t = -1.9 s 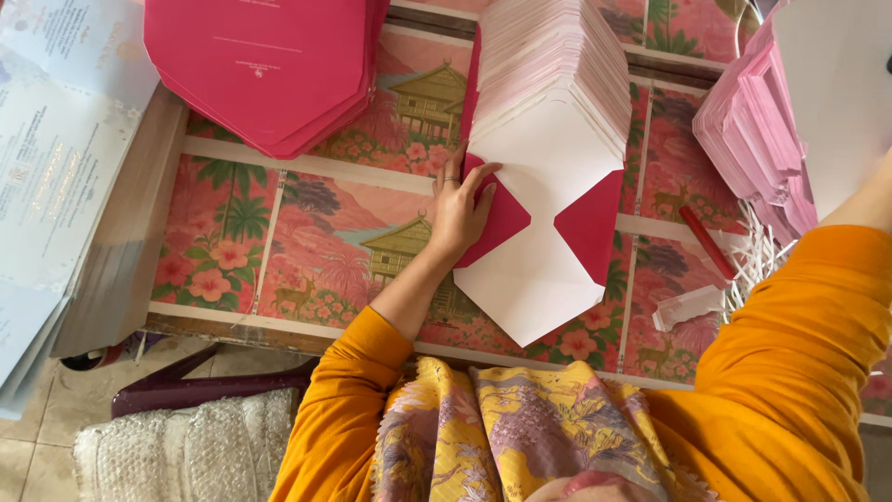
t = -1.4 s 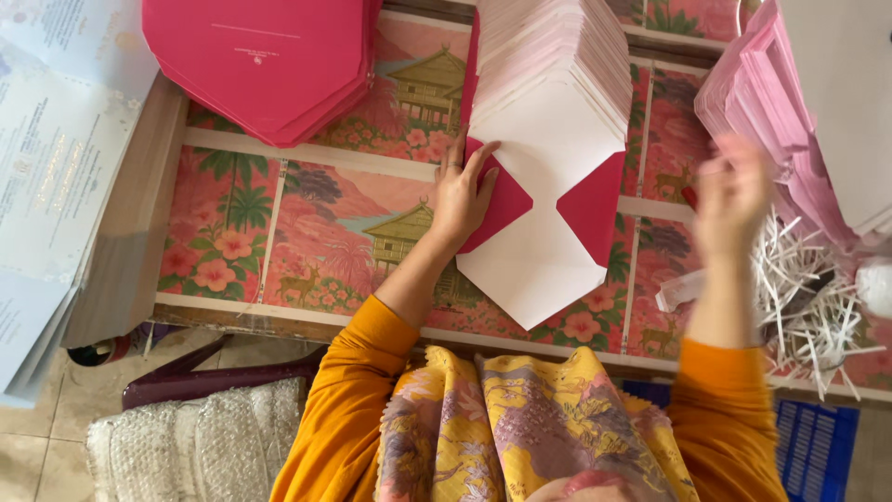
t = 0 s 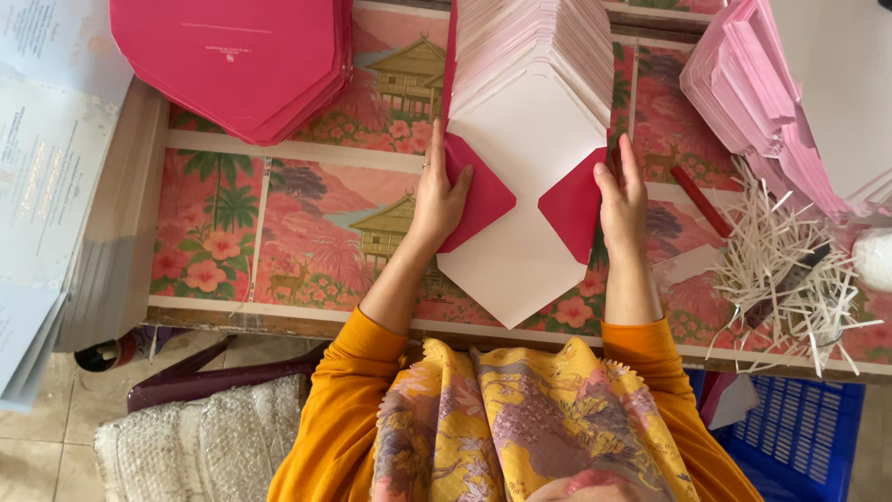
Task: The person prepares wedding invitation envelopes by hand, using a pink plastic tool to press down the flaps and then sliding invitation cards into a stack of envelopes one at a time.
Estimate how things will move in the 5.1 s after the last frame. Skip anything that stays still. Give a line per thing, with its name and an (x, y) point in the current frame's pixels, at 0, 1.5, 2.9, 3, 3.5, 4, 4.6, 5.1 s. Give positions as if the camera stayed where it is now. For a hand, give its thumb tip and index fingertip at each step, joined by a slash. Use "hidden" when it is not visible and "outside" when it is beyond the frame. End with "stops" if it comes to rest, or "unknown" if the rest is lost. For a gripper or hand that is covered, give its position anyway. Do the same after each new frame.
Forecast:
fanned stack of pink and white envelopes: (524, 146) (531, 143) (528, 128) (526, 131) (527, 133) (526, 132) (522, 144) (523, 146)
pinkish-red plastic tool: (701, 201) (701, 201) (612, 83) (609, 68) (577, 133) (566, 141) (576, 65) (555, 153)
left hand: (468, 166)/(440, 118) (562, 212)/(537, 179) (561, 219)/(574, 168) (561, 217)/(574, 166) (554, 220)/(563, 172) (551, 220)/(559, 174) (560, 219)/(567, 172) (551, 235)/(556, 187)
right hand: (597, 166)/(626, 135) (776, 297)/(819, 278) (599, 108)/(604, 87) (596, 87)/(602, 68) (559, 161)/(569, 136) (553, 162)/(564, 136) (578, 83)/(581, 64) (546, 184)/(553, 163)

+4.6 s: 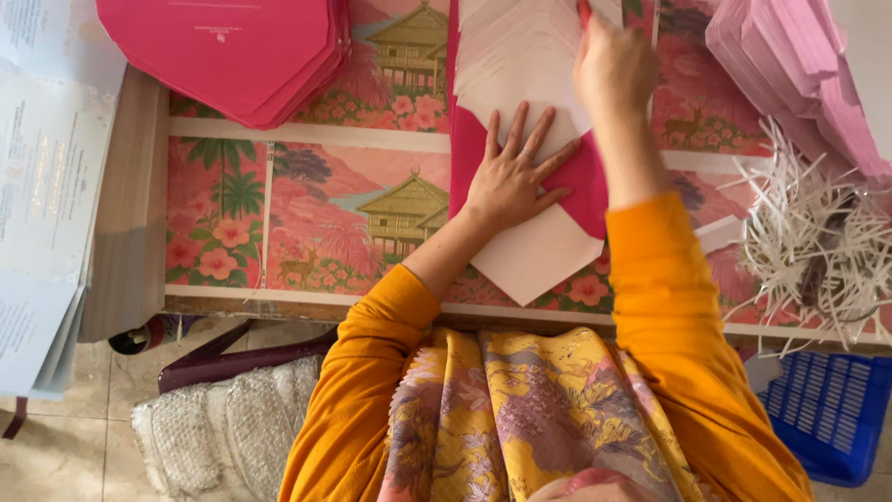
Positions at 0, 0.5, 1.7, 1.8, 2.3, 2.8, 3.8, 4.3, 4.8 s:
pinkish-red plastic tool: (584, 20) (559, 128) (558, 126) (559, 126) (558, 127) (557, 128) (594, 58) (553, 110) (574, 127)
left hand: (571, 190)/(578, 140) (561, 208)/(567, 157) (561, 207)/(565, 157) (561, 207)/(565, 158) (559, 207)/(566, 157) (561, 207)/(566, 157) (564, 207)/(578, 157) (559, 211)/(571, 166) (558, 223)/(571, 177)
right hand: (590, 39)/(592, 18) (556, 153)/(563, 130) (555, 148)/(562, 126) (555, 147)/(561, 125) (554, 148)/(561, 125) (555, 149)/(561, 127) (596, 84)/(598, 56) (559, 114)/(557, 101) (586, 140)/(584, 121)

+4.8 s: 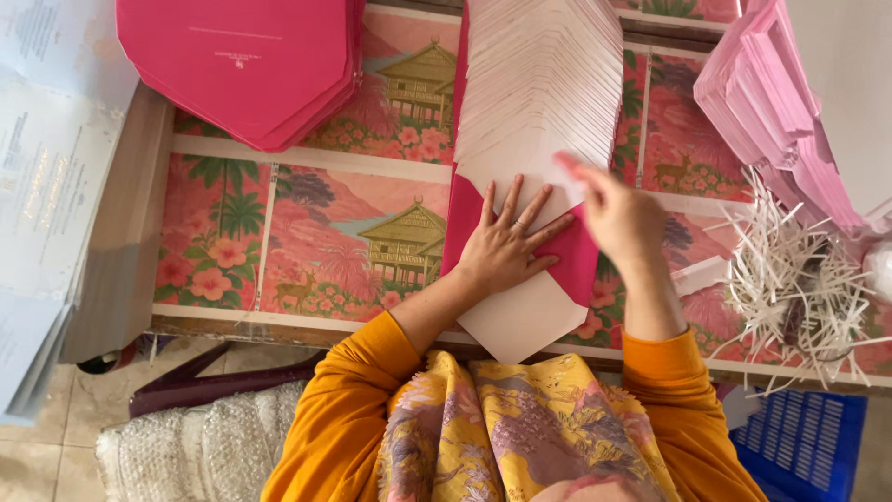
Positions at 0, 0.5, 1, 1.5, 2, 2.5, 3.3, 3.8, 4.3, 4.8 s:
pinkish-red plastic tool: (578, 173) (664, 185) stops
left hand: (558, 262)/(572, 218) (484, 180)/(457, 133) (479, 208)/(469, 155) (479, 207)/(475, 163) (480, 206)/(479, 164) (480, 208)/(480, 166) (481, 209)/(480, 167) (474, 208)/(478, 168) (478, 211)/(479, 171) (479, 213)/(479, 173)
right hand: (588, 185)/(586, 167) (605, 202)/(620, 189) (580, 217)/(613, 187) (579, 182)/(598, 152) (579, 182)/(597, 153) (581, 181)/(596, 154) (581, 183)/(594, 159) (692, 45)/(683, 26) unknown

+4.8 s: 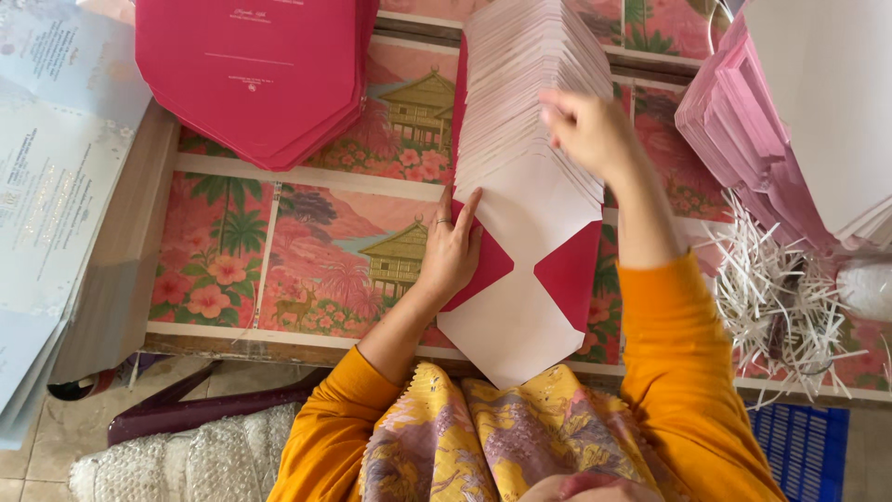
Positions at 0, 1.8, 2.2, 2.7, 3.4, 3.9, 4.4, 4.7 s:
right hand: (554, 113)/(543, 87) (846, 405)/(842, 380) (835, 424)/(839, 399) (833, 432)/(828, 415) (833, 422)/(815, 417) (597, 109)/(600, 127) (571, 197)/(558, 182) (560, 203)/(545, 190)

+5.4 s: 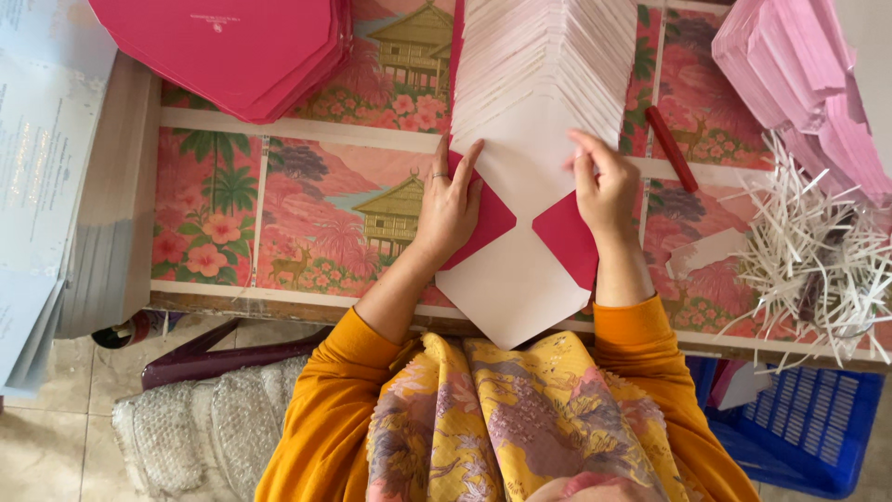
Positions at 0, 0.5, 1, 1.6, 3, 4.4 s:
left hand: (478, 181)/(480, 142) (470, 182)/(476, 142) (470, 188)/(473, 147) (469, 192)/(472, 150) (472, 203)/(482, 163) (533, 201)/(543, 174)
right hand: (582, 148)/(568, 132) (587, 135)/(592, 109) (580, 137)/(589, 110) (579, 131)/(587, 109) (578, 119)/(586, 99) (579, 89)/(599, 83)

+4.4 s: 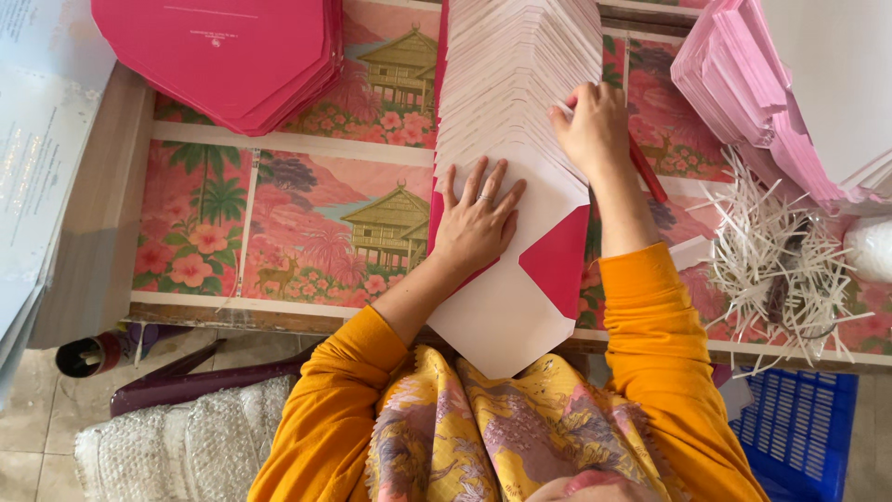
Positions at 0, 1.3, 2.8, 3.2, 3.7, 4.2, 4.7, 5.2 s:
left hand: (514, 211)/(522, 185) (515, 215)/(523, 189) (519, 224)/(519, 186) (522, 220)/(519, 180) (528, 222)/(519, 178) (529, 228)/(520, 184) stops
right hand: (553, 110)/(572, 105) (581, 117)/(576, 117) (564, 110)/(574, 111) (557, 109)/(567, 107) (551, 114)/(557, 96) stops

